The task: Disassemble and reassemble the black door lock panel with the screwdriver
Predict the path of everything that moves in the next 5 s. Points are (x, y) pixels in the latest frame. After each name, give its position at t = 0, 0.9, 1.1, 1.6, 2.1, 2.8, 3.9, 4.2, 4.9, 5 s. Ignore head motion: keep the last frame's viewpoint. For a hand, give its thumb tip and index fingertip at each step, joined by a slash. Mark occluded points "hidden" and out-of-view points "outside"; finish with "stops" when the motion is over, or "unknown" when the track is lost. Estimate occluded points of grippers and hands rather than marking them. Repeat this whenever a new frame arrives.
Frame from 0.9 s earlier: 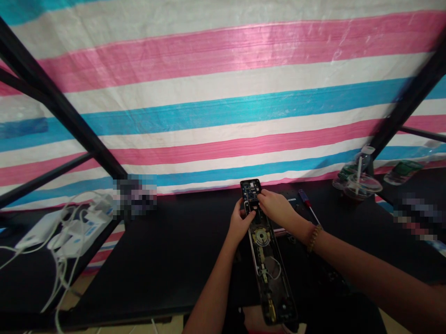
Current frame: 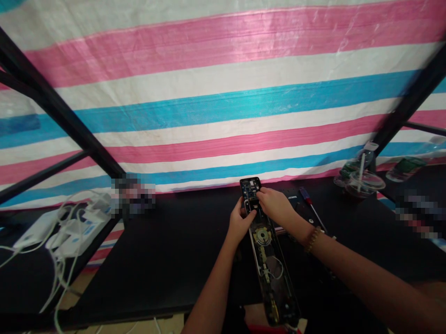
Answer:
white connector cable: hidden hidden hidden hidden (306, 251) (280, 245) (283, 248) stops
left hand: (257, 210)/(245, 196) (257, 210)/(246, 196) (255, 209)/(244, 195) (255, 208)/(244, 194) (236, 202)/(238, 199) (233, 244)/(233, 237) stops
right hand: (260, 198)/(259, 200) (261, 200)/(258, 201) (261, 198)/(258, 199) (260, 199)/(257, 195) (276, 222)/(266, 206) (278, 240)/(270, 223) (289, 233)/(285, 225) (288, 236)/(285, 227) (298, 239)/(290, 233) (296, 235)/(289, 230)

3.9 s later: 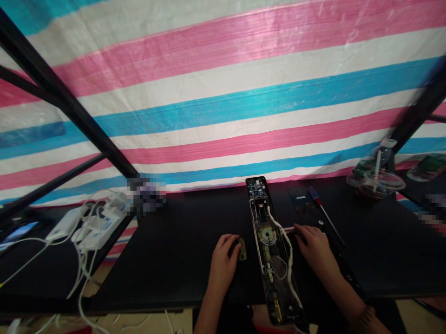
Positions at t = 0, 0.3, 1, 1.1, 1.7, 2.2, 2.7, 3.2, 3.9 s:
small brass metal plate: (242, 249) (242, 249) (242, 249) (242, 249) (243, 248) (252, 244) (271, 239) (268, 233) (268, 238)
white connector cable: (289, 247) (289, 247) (289, 247) (289, 247) (291, 281) (289, 274) (297, 260) (298, 256) (292, 247)
left hand: (239, 244)/(241, 238) (239, 244)/(242, 238) (240, 243)/(241, 237) (241, 243)/(241, 237) (242, 243)/(242, 237) (250, 238)/(250, 231) (271, 235)/(271, 228) (268, 236)/(265, 225) (325, 303)/(319, 303)
right hand: (298, 234)/(293, 226) (296, 237)/(293, 228) (307, 241)/(298, 235) (304, 237)/(297, 231) (274, 236)/(263, 231) (272, 237)/(266, 227) (295, 241)/(287, 229) (348, 271)/(347, 252) (354, 281)/(351, 281)

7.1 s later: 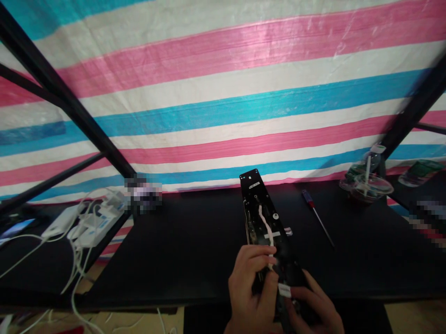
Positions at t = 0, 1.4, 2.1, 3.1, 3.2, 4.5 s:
black door lock body: (254, 237) (258, 246) (259, 246) (262, 244) stops
black back cover plate: (270, 236) (261, 244) stops
screwdriver with purple and red handle: (316, 214) (316, 214) (316, 214) (316, 213) (311, 212) (328, 214)
white connector cable: (270, 239) (269, 256) stops
left hand: (270, 270)/(276, 264) (262, 262)/(252, 238) (255, 255)/(249, 238) (243, 264)/(245, 248) (227, 254)/(230, 246) (219, 228)/(221, 229)
right hand: (287, 299)/(283, 299) (272, 296)/(270, 273) (272, 298)/(266, 283) (314, 218)/(319, 218) (310, 216)/(313, 220) (322, 211)/(324, 216)

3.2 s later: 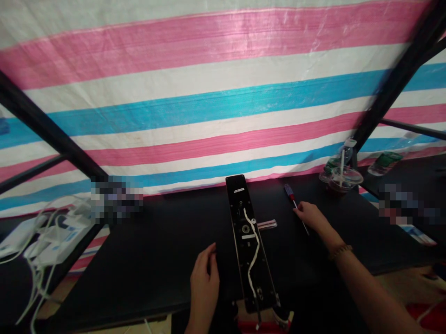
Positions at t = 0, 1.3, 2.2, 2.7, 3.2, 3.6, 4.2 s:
screwdriver with purple and red handle: (295, 206) (310, 207) (310, 206) (309, 215) (310, 238) (311, 237) (316, 245)
left hand: (214, 256)/(217, 246) (205, 230)/(208, 230) (197, 248)/(197, 244) (201, 257)/(199, 251) (225, 262)/(222, 261) (231, 259)/(228, 259) (231, 257)/(227, 255)
right hand: (294, 210)/(298, 213) (305, 204)/(307, 209) (304, 205)/(305, 209) (307, 211)/(304, 213) (308, 237)/(293, 245) (308, 236)/(294, 243) (311, 250)/(295, 252)

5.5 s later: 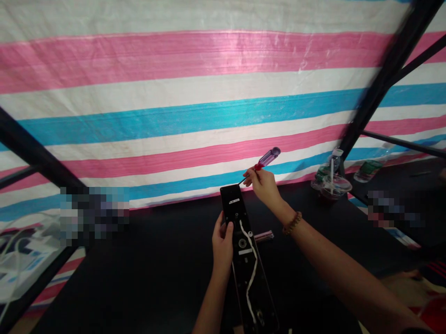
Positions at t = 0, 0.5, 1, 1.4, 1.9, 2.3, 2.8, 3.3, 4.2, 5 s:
screwdriver with purple and red handle: (257, 168) (244, 164) (238, 163) (241, 162) (243, 163) (242, 163) (254, 172) (320, 234) (317, 270) (316, 271)
left hand: (233, 221)/(224, 212) (232, 224)/(223, 213) (231, 226)/(223, 213) (231, 226)/(223, 214) (232, 226)/(223, 214) (232, 226)/(223, 213) (230, 226)/(222, 214) (197, 237)/(200, 232) (213, 249)/(215, 250) (242, 274)/(240, 275)
right hand: (249, 169)/(244, 178) (234, 170)/(238, 173) (232, 172)/(235, 170) (233, 171)/(237, 168) (237, 170)/(238, 171) (236, 169)/(237, 172) (243, 175)/(243, 179) (309, 229)/(306, 234) (303, 268)/(297, 266) (306, 271)/(298, 272)

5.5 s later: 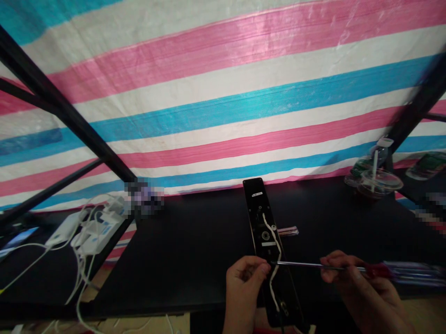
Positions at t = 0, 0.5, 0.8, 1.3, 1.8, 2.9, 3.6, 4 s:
screwdriver with purple and red handle: (359, 269) (361, 282) (362, 294) (367, 302) (373, 313) (255, 217) (258, 214) (258, 218)
small screw: (271, 263) (270, 269) (269, 271) (271, 282) (260, 266) hidden hidden hidden
left hand: (269, 264)/(266, 266) (267, 270)/(263, 270) (264, 269)/(260, 269) (267, 279)/(264, 283) (254, 262)/(255, 257) (260, 247)/(257, 236) stops
right hand: (342, 270)/(334, 270) (344, 281)/(331, 282) (344, 294)/(330, 298) unknown

